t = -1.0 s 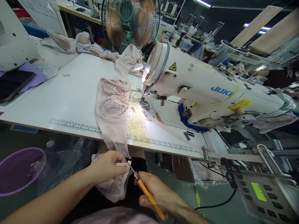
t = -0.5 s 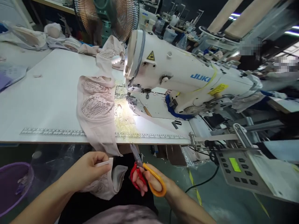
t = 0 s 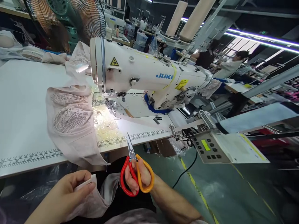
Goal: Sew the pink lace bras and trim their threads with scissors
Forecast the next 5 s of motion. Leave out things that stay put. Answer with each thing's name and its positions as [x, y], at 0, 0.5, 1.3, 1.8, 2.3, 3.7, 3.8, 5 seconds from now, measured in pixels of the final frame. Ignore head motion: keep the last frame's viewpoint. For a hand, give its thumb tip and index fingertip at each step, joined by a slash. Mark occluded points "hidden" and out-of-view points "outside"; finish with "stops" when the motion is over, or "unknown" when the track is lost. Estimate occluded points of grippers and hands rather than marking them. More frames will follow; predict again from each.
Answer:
red and orange scissors: [134, 165] [136, 162] [130, 177] [122, 189] [122, 189] [123, 190] [122, 190] [101, 187]
pink lace bra: [97, 200] [98, 197] [95, 201] [86, 212] [84, 213] [85, 212] [85, 212] [85, 204]
left hand: [101, 182]/[88, 193] [103, 181]/[90, 193] [103, 182]/[90, 190] [100, 183]/[93, 187] [97, 184]/[90, 188] [98, 185]/[92, 188] [98, 185]/[92, 188] [95, 185]/[87, 192]
right hand: [142, 158]/[126, 177] [144, 153]/[130, 175] [122, 189]/[123, 181] [111, 211]/[124, 190] [113, 208]/[124, 190] [115, 202]/[124, 190] [115, 202]/[124, 190] [81, 201]/[101, 188]

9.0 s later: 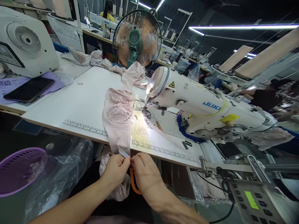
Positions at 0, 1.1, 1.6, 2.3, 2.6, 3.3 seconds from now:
red and orange scissors: [132, 170] [143, 173] [141, 174] [140, 170] [143, 173] [170, 182]
pink lace bra: [119, 189] [126, 187] [129, 184] [134, 176] [133, 177] [148, 177]
left hand: [132, 156]/[123, 170] [139, 152]/[133, 167] [139, 158]/[134, 164] [141, 145]/[134, 154] [151, 139]/[142, 142] [130, 161]/[136, 143]
right hand: [136, 161]/[132, 167] [147, 186]/[133, 175] [130, 191]/[139, 174] [128, 182]/[135, 168] [129, 191]/[135, 172] [157, 188]/[160, 180]

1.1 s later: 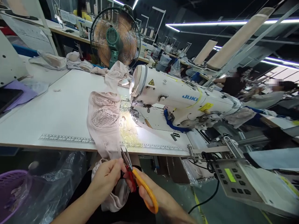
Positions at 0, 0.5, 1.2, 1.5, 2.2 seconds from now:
red and orange scissors: [135, 176] [134, 177] [132, 172] [136, 175] [162, 179]
pink lace bra: [117, 196] [121, 192] [125, 182] [124, 183] [140, 180]
left hand: [127, 157]/[125, 172] [129, 161]/[125, 168] [129, 149]/[124, 158] [138, 141]/[130, 145] [118, 167]/[125, 146]
right hand: [138, 190]/[125, 180] [123, 198]/[132, 178] [122, 188]/[128, 172] [123, 198]/[128, 176] [149, 188]/[152, 179]

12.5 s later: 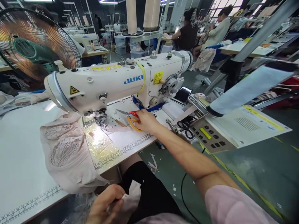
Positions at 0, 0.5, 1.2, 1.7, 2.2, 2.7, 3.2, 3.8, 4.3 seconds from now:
red and orange scissors: [143, 169] [150, 206] [142, 195] [148, 208] [146, 207] [145, 205] hidden hidden [143, 208]
pink lace bra: [108, 220] outside outside [115, 223] outside outside outside outside outside

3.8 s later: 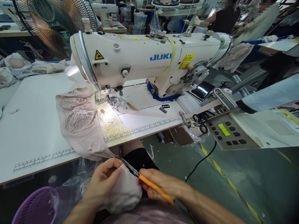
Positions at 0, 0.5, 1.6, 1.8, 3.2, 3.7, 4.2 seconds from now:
red and orange scissors: hidden [144, 180] [136, 164] [143, 167] [178, 175] [127, 111] [132, 136]
pink lace bra: [119, 193] [120, 192] [123, 189] [115, 190] [123, 198] [35, 114] [83, 130]
left hand: [123, 168]/[120, 175] [126, 166]/[120, 173] [129, 166]/[129, 175] [122, 154]/[126, 155] [108, 193]/[105, 191] [33, 140]/[49, 137] [73, 161]/[81, 152]

